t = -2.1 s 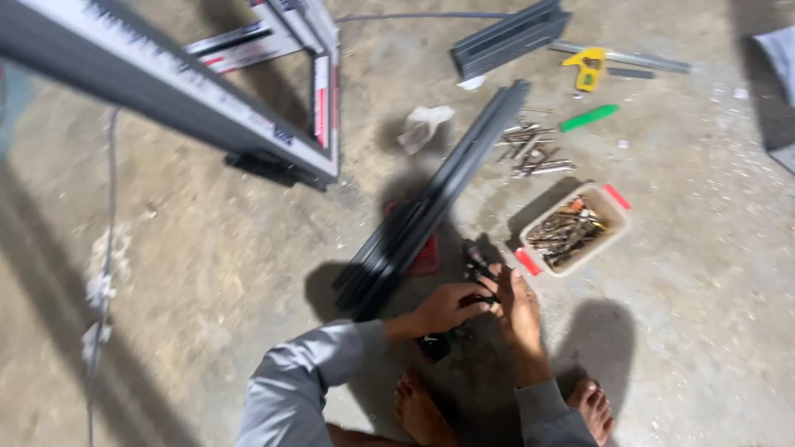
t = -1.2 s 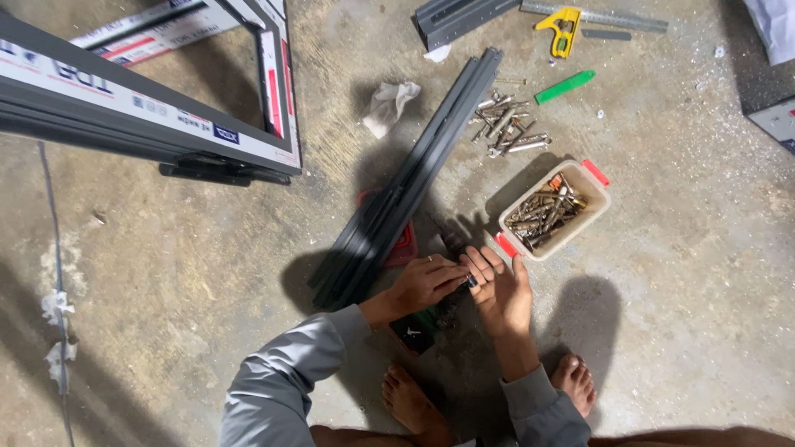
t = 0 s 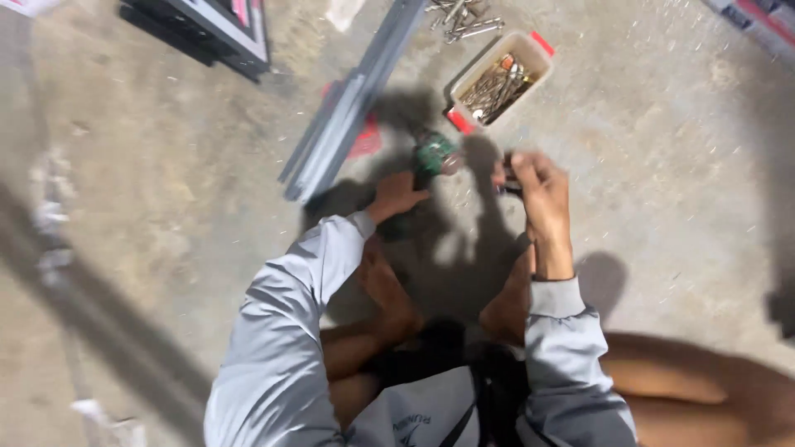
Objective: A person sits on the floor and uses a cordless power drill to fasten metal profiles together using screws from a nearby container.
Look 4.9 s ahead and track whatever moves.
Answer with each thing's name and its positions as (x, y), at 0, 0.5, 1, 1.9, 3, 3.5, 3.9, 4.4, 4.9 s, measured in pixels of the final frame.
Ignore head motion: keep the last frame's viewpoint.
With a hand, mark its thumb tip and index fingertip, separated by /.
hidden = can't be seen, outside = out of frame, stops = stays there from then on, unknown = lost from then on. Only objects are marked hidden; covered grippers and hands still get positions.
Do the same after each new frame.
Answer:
green cordless drill: (422, 180) (612, 235) (571, 316) (517, 254) (593, 275) (585, 293) (590, 296) (602, 303) (553, 298)
plastic container of bits with red latches: (501, 81) (471, 91) (448, 99) (439, 188) (439, 188) (439, 188) (442, 193) (420, 215) (407, 228)
long flat gray metal strip: hidden hidden hidden hidden (327, 264) (331, 260) (320, 267) (286, 231) (312, 235)
left hand: (425, 197)/(410, 193) (554, 224)/(532, 206) (420, 126)/(397, 126) (340, 167)/(330, 159) (243, 288)/(224, 302) (398, 212)/(390, 210) (408, 227)/(384, 200) (378, 219)/(364, 209) (396, 214)/(390, 202)
right hand: (515, 159)/(507, 156) (600, 242)/(619, 205) (537, 315)/(556, 301) (467, 260)/(477, 234) (545, 267)/(568, 239) (539, 284)/(560, 253) (548, 281)/(568, 253) (554, 288)/(570, 260) (514, 293)/(516, 275)

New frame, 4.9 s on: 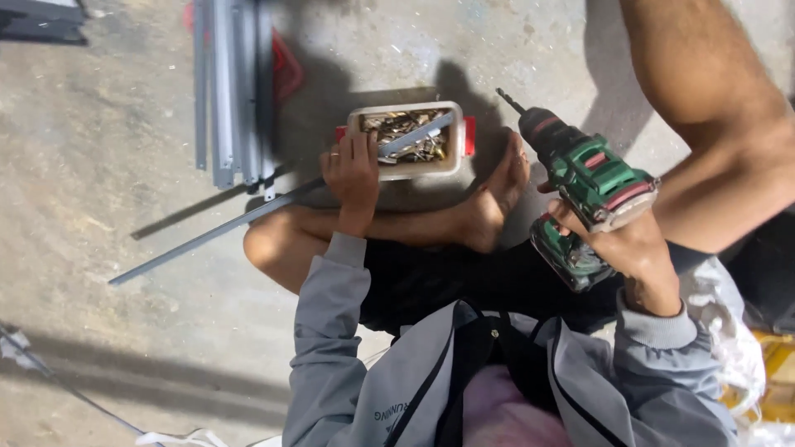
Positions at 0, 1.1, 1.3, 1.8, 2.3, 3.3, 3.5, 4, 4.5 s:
green cordless drill: (588, 186) (560, 167) (543, 163) (536, 157) (514, 157) (522, 236) (506, 240) (538, 232) (507, 288)
long flat gray metal strip: (286, 199) (265, 201) (255, 202) (245, 212) (233, 224) (166, 287) (181, 307) (207, 212) (230, 220)
left hand: (374, 133)/(361, 122) (416, 144)/(417, 125) (415, 142)/(412, 123) (418, 146)/(417, 125) (418, 149)/(418, 130) (387, 175)/(373, 162) (378, 180)/(361, 165) (322, 125)/(315, 112) (448, 223)/(451, 199)
right hand: (557, 210)/(555, 187) (546, 197)/(552, 171) (549, 196)/(551, 172) (542, 192)/(542, 164) (551, 193)/(532, 165) (528, 230)/(513, 184) (504, 246)/(502, 188) (511, 251)/(521, 246) (518, 195)/(509, 193)

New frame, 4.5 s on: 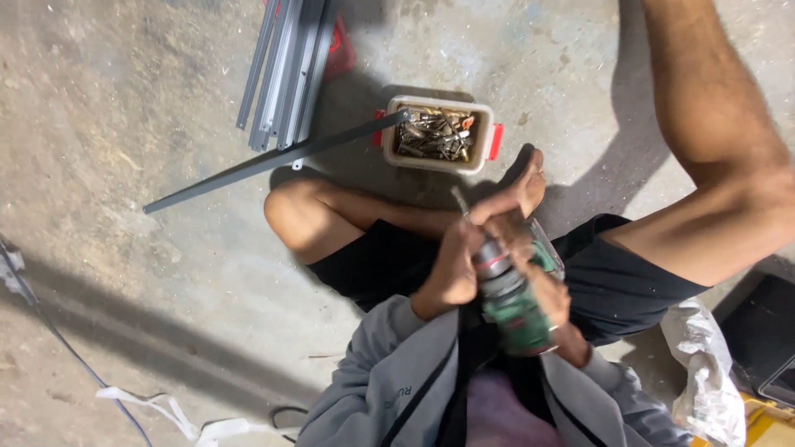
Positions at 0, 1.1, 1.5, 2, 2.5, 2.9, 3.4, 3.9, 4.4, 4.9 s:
green cordless drill: (515, 292) (509, 315) (555, 277) (586, 245) (577, 186) (560, 167) (562, 155) (563, 153) (557, 152) (550, 152)
long flat gray metal strip: (278, 160) (278, 160) (278, 160) (312, 186) (316, 189) (308, 187) stops
left hand: (474, 217)/(478, 198) (511, 300)/(509, 304) (362, 144)/(351, 123) (441, 164)/(450, 144) (454, 158)/(463, 135) (454, 156)/(464, 134) stops
right hand: (535, 208)/(534, 199) (505, 315)/(492, 308) (533, 328)/(533, 326) (583, 279)/(583, 241) (565, 218)/(562, 182) (551, 194)/(551, 156) (562, 183)/(558, 148) (568, 180)/(561, 149) (567, 176)/(564, 155) (567, 179)/(564, 158)

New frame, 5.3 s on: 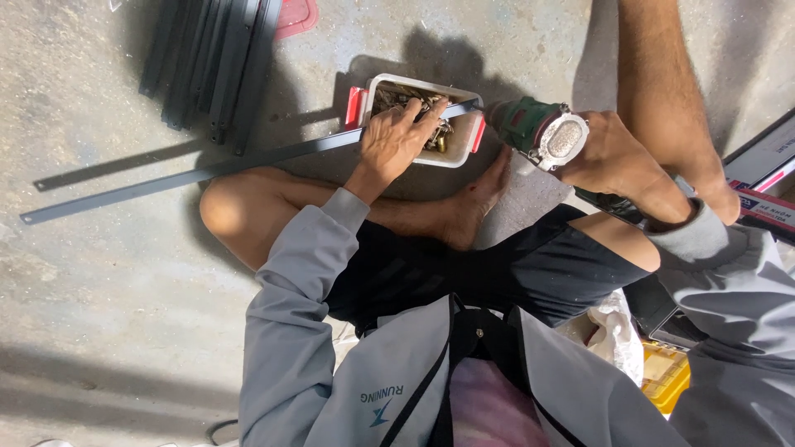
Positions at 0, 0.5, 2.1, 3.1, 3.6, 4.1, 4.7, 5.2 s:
green cordless drill: (547, 137) (544, 133) (546, 249) (501, 248) (501, 242) (500, 235) (507, 244) (527, 247)
long flat gray metal strip: (253, 160) (248, 161) (346, 239) (336, 239) (329, 245) (324, 250) (305, 254) (317, 233)
left hand: (428, 120)/(445, 96) (433, 122)/(445, 97) (453, 162)/(443, 145) (425, 164)/(425, 143) (420, 171)/(423, 151) (412, 169)/(414, 149) (403, 161)/(401, 137) (403, 146)/(402, 124)
right hand: (561, 173)/(560, 154) (553, 161)/(549, 134) (524, 266)/(527, 242) (482, 247)/(487, 247) (477, 246)/(485, 234) (475, 253)/(473, 236) (486, 261)/(498, 251) (496, 262)/(503, 245)

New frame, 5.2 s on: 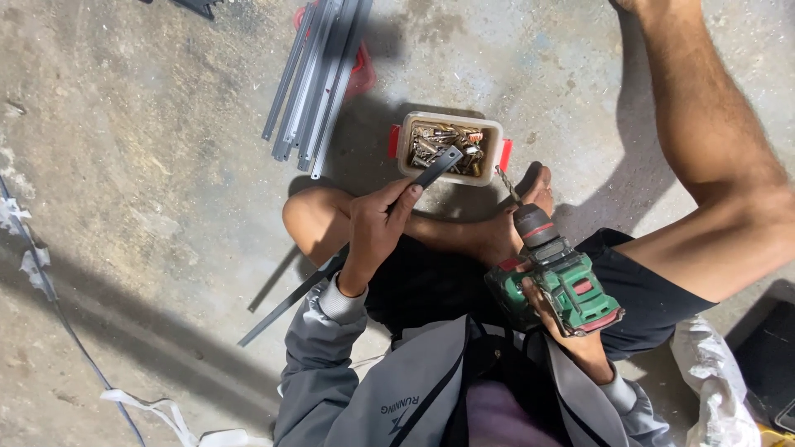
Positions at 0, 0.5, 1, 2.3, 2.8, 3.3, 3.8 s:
green cordless drill: (555, 282) (558, 276) (562, 275) (582, 254) (581, 251) (587, 253) (590, 251)
long flat gray metal strip: (350, 247) (334, 228) (322, 220) (314, 177) (339, 173) (332, 165) (64, 222)
left hand: (414, 186)/(418, 172) (428, 194)/(429, 166) (440, 191)/(441, 167) (431, 172)/(432, 156) (387, 154)/(377, 135) (250, 158)/(257, 158) (4, 212)/(1, 181)
right hand: (524, 295)/(529, 278) (526, 284)/(529, 272) (529, 277)/(532, 267) (552, 254)/(550, 242) (553, 254)/(554, 244) (558, 256)/(568, 239) (561, 253)/(572, 237)

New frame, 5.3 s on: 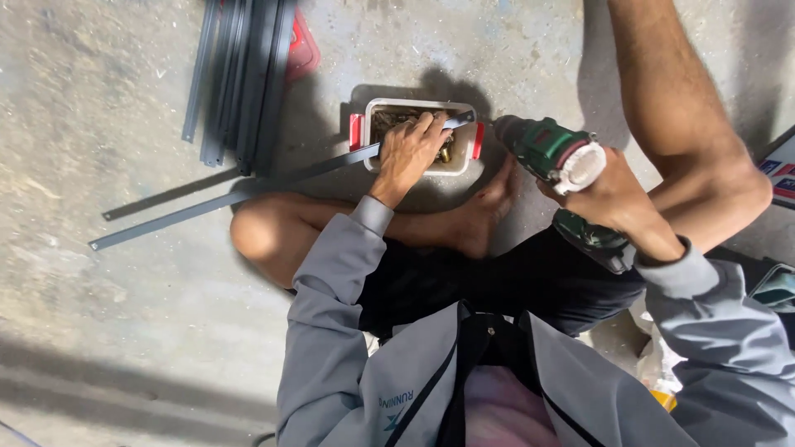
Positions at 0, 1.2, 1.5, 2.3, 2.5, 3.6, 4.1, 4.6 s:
green cordless drill: (562, 168) (545, 136) (546, 136) (538, 135) (538, 134) (538, 131) (540, 128) (633, 153)
right hand: (549, 192)/(550, 162) (557, 165)/(552, 139) (547, 169)/(558, 131) (541, 166)/(548, 133) (559, 164)/(552, 147) (555, 162)/(546, 134) (555, 161)/(546, 130) (551, 55)/(551, 0)

